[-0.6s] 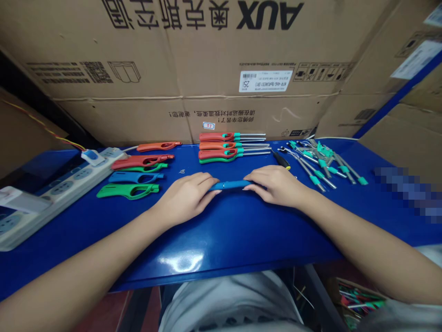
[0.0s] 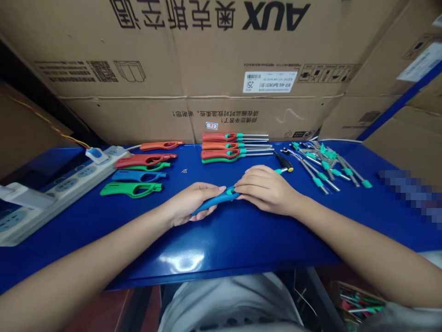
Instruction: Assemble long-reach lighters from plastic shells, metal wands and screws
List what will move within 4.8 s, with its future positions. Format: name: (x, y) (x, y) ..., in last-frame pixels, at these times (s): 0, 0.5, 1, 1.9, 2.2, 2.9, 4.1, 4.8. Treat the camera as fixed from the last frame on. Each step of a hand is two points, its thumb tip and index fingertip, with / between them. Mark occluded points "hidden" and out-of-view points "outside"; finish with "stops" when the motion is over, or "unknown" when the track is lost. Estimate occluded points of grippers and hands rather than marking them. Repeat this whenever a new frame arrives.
blue long-reach lighter: (221, 197) (229, 190) (223, 177) (227, 190) (229, 193) (227, 193) (235, 192) (232, 193)
black and yellow screwdriver: (283, 160) (283, 160) (283, 160) (283, 160) (283, 160) (283, 160) (282, 158) (230, 161)
left hand: (229, 185)/(220, 203) (223, 197)/(224, 190) (214, 185)/(215, 179) (222, 197)/(223, 195) (222, 201)/(223, 197) (225, 200)/(218, 209) (222, 200)/(226, 187) (218, 203)/(229, 192)
right hand: (241, 198)/(234, 193) (241, 194)/(236, 187) (261, 170)/(259, 170) (245, 190)/(243, 186) (244, 194)/(243, 191) (247, 193)/(245, 192) (270, 163)/(276, 158) (224, 166)/(223, 162)

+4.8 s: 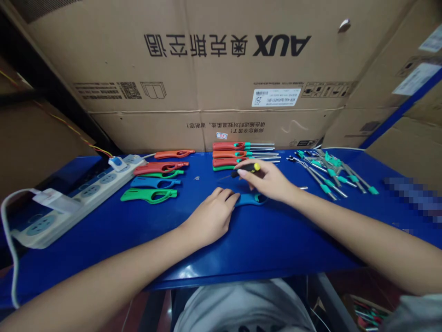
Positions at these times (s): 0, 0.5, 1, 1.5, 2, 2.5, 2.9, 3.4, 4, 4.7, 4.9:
black and yellow screwdriver: (247, 169) (222, 172) (234, 161) (269, 161) (270, 161) (269, 163) (266, 166) (260, 173) (256, 168) stops
small silver screw: hidden hidden (202, 171) (232, 183) (231, 185) (234, 188) (241, 202) (244, 210) (244, 206) (238, 200) (237, 200)
left hand: (232, 208)/(241, 197) (231, 208)/(241, 199) (237, 209)/(244, 197) (238, 188)/(234, 178) (236, 188)/(236, 189) (238, 191)/(237, 192) (244, 206)/(245, 206) (249, 213)/(246, 215) (247, 210)/(246, 210) (241, 208)/(247, 195) (242, 208)/(246, 196)
right hand: (239, 173)/(236, 169) (217, 175)/(215, 171) (231, 158)/(230, 159) (273, 147)/(268, 158) (272, 147)/(267, 159) (270, 147)/(267, 160) (256, 154)/(262, 162) (254, 164)/(251, 149) (247, 176)/(244, 147) (246, 174)/(251, 148) (246, 175)/(249, 148)

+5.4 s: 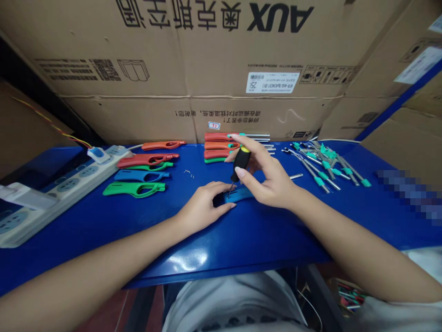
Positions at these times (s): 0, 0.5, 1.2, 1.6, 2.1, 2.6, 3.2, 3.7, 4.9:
blue long-reach lighter: (240, 194) (245, 197) stops
black and yellow screwdriver: (240, 164) (239, 166) (241, 166) (244, 165) (251, 173) (241, 166) (251, 167) (245, 170) (239, 171)
left hand: (234, 204)/(237, 191) (240, 211)/(241, 198) stops
right hand: (236, 175)/(231, 137) (242, 163)/(229, 141) (246, 159)/(228, 142) (242, 157)/(233, 144) (240, 172)/(235, 157) (250, 154)/(226, 143) (236, 170)/(238, 155) (246, 164)/(231, 152) (249, 162)/(227, 151)

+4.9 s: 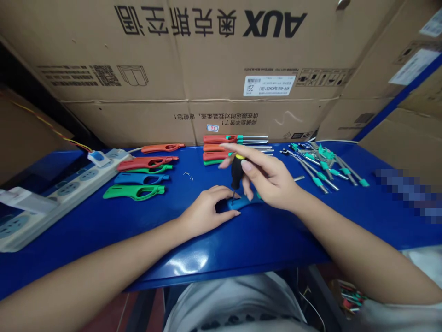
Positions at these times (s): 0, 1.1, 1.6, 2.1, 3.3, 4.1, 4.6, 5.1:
blue long-reach lighter: (244, 200) (244, 200) (245, 199) (244, 197) (240, 199) (223, 144) stops
black and yellow screwdriver: (236, 172) (235, 173) (239, 176) (241, 175) (309, 129) (286, 157) (288, 156) (292, 153)
left hand: (240, 214)/(240, 201) (240, 213)/(241, 201) (240, 212)/(241, 201) (241, 212)/(241, 201) (218, 212)/(224, 189) (212, 146)/(216, 142) (213, 145)/(213, 134) (167, 147)/(159, 147)
right hand: (247, 164)/(225, 154) (241, 168)/(220, 154) (244, 168)/(224, 162) (244, 167)/(223, 152) (294, 128)/(298, 132) (283, 163)/(286, 161) (282, 159)/(288, 157) (287, 152)/(285, 152)

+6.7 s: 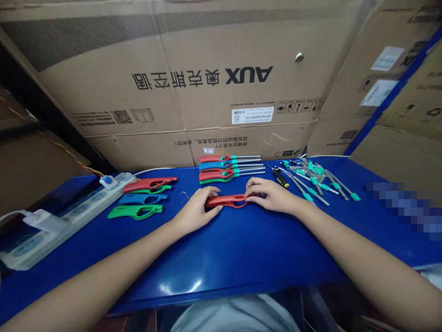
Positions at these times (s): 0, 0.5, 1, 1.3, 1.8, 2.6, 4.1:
red lighter shell half: (227, 203) (234, 206) (239, 220) (240, 217) (235, 210) (228, 209) (230, 211)
metal wand with wires: hidden hidden hidden (305, 161) (312, 160) (254, 191) (257, 208)
left hand: (221, 207)/(220, 194) (221, 205)/(221, 193) (230, 211)/(227, 201) (233, 226)/(235, 214) (226, 217)/(231, 212) (228, 219)/(226, 190) (224, 209)/(229, 207)
right hand: (247, 199)/(245, 200) (250, 205)/(254, 206) (250, 199)/(261, 203) (299, 169)/(302, 159) (308, 167)/(310, 165) (249, 195)/(253, 192) (256, 211)/(260, 210)

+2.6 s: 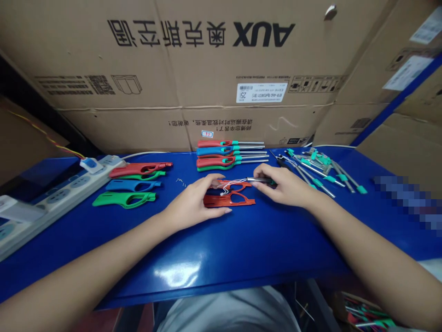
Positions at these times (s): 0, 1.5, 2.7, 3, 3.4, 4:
metal wand with wires: (258, 181) (260, 200) (258, 200) stops
left hand: (229, 211)/(227, 179) (224, 199)/(230, 197) (225, 198)/(230, 202) (224, 198)/(229, 200) (222, 199)/(225, 202) (224, 202)/(220, 205)
right hand: (253, 185)/(257, 182) (258, 202)/(263, 202) (258, 202)/(263, 201) stops

